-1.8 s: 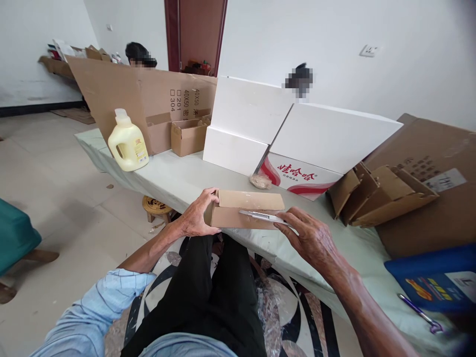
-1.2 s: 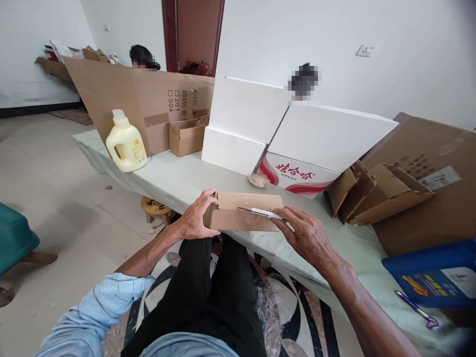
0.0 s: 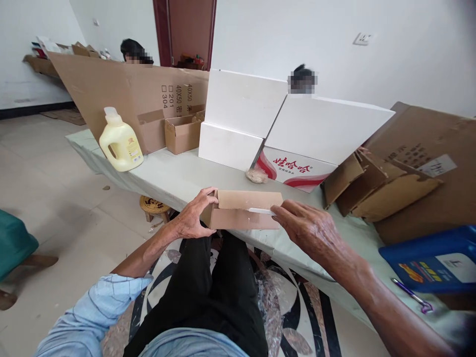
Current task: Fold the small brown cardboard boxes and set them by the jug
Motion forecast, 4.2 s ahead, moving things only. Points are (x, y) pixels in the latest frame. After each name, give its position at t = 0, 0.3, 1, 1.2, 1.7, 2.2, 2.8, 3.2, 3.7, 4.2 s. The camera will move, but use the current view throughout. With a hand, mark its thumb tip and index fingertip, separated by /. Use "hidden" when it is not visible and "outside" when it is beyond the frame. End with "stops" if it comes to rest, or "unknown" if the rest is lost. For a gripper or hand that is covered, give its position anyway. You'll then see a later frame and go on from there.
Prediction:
white utility knife: (263, 211) (281, 215) (294, 229) (300, 236) stops
left hand: (213, 227)/(220, 204) (213, 229)/(221, 206) (209, 227)/(223, 204) (211, 230)/(223, 202) (223, 190)/(216, 190) (248, 192)/(248, 196) (252, 192)/(245, 193) (251, 191)/(238, 188) (249, 201)/(246, 203) (249, 201)/(242, 199)
right hand: (280, 213)/(279, 222) (296, 216)/(293, 221) (303, 232)/(301, 227) (282, 222)/(287, 208) (258, 211)/(256, 209) (256, 214)/(256, 214) (255, 215)/(255, 215) (253, 219)/(253, 220) (254, 220)/(254, 222) (253, 224)/(253, 228)

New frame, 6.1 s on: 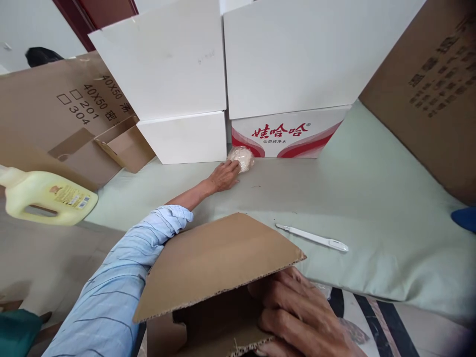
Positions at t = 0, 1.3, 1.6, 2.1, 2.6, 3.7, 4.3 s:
small brown cardboard box: (219, 283) (190, 285) (193, 282) (214, 264) (252, 235) (362, 129) (384, 125)
left hand: (236, 180)/(239, 172) (152, 314)/(180, 245) (151, 307)/(146, 244) (176, 263)/(138, 227) (178, 230)/(149, 206) (200, 269)/(204, 270) (198, 270)/(204, 271)
right hand: (265, 344)/(262, 333) (210, 298)/(228, 280) (235, 310)/(240, 262) (262, 278)/(264, 241) (300, 290)/(317, 307) (361, 156)/(367, 160) (356, 176)/(360, 172)

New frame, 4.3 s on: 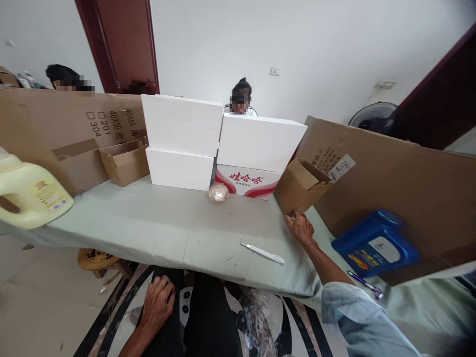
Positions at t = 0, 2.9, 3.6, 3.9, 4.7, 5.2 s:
small brown cardboard box: (125, 163) (198, 256) (188, 245) (190, 255) (191, 264) (188, 269)
white utility knife: (263, 253) (263, 253) (263, 253) (258, 244) (231, 264) (210, 274)
right hand: (289, 215)/(291, 213) (223, 263)/(228, 234) (223, 249)/(225, 244) (257, 247)/(261, 245) (233, 271)/(233, 265) (220, 280)/(220, 278)

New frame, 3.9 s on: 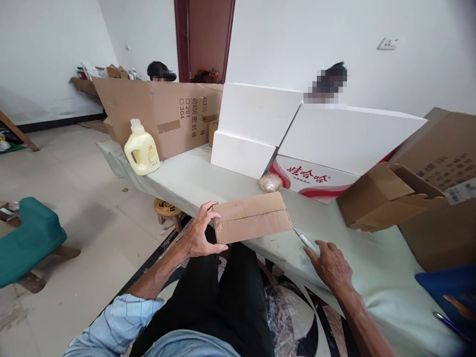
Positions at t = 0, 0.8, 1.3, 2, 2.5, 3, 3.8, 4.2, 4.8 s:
small brown cardboard box: (251, 218) (252, 225) (251, 227) (253, 230) (253, 230) (252, 229) (251, 225) (250, 222) (246, 228)
white utility knife: (308, 243) (287, 237) (267, 238) (269, 241) (272, 241) (277, 234) (339, 236) (303, 244) (324, 265)
left hand: (224, 246)/(221, 217) (223, 249)/(221, 230) (219, 249)/(219, 232) (221, 251)/(225, 233) (222, 251)/(226, 233) (222, 249)/(227, 231) (218, 246)/(225, 227) (216, 246)/(224, 219) (216, 243)/(224, 213)
right hand: (306, 245)/(311, 245) (291, 240)/(288, 240) (277, 243)/(275, 243) (279, 245)/(276, 245) (281, 244)/(279, 247) (286, 237)/(290, 240) (331, 241)/(327, 241) (310, 245)/(310, 242) (272, 240)/(272, 241)

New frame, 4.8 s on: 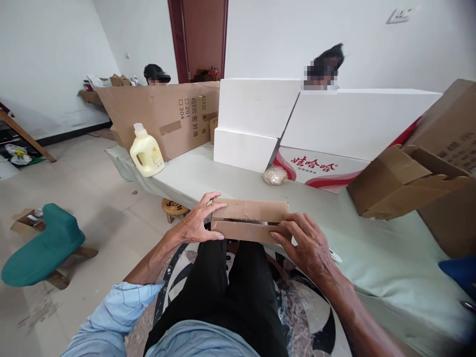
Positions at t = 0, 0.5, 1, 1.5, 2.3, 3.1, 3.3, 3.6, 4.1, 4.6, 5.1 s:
small brown cardboard box: (249, 220) (253, 216) (251, 218) (251, 218) (249, 208) (250, 207) (252, 208) (252, 208) (250, 206) (242, 206) (240, 205)
left hand: (221, 236)/(226, 207) (221, 218)/(225, 216) (216, 205)/(211, 215) (212, 213)/(222, 220) (229, 214)/(235, 186) (211, 224)/(222, 197) (215, 229)/(222, 200) (211, 231)/(221, 200) (215, 221)/(208, 189) (221, 197)/(196, 176) (224, 189)/(199, 170)
right hand: (275, 230)/(275, 231) (278, 230)/(278, 233) (277, 230)/(282, 241) (277, 231)/(282, 241) (270, 239)/(268, 240) (280, 224)/(284, 207) (280, 221)/(286, 211) (279, 218)/(283, 223) (282, 221)/(286, 227) (275, 227)/(288, 218) (273, 234)/(274, 242)

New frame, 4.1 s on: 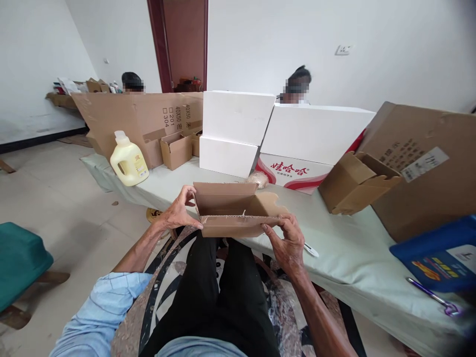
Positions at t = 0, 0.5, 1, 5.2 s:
small brown cardboard box: (176, 151) (176, 151) (176, 151) (196, 185)
left hand: (204, 227)/(196, 195) (208, 202)/(183, 183) (211, 194)/(186, 177) (173, 179)/(173, 183)
right hand: (265, 222)/(270, 227) (260, 229)/(271, 219) (258, 235)/(260, 243) unknown

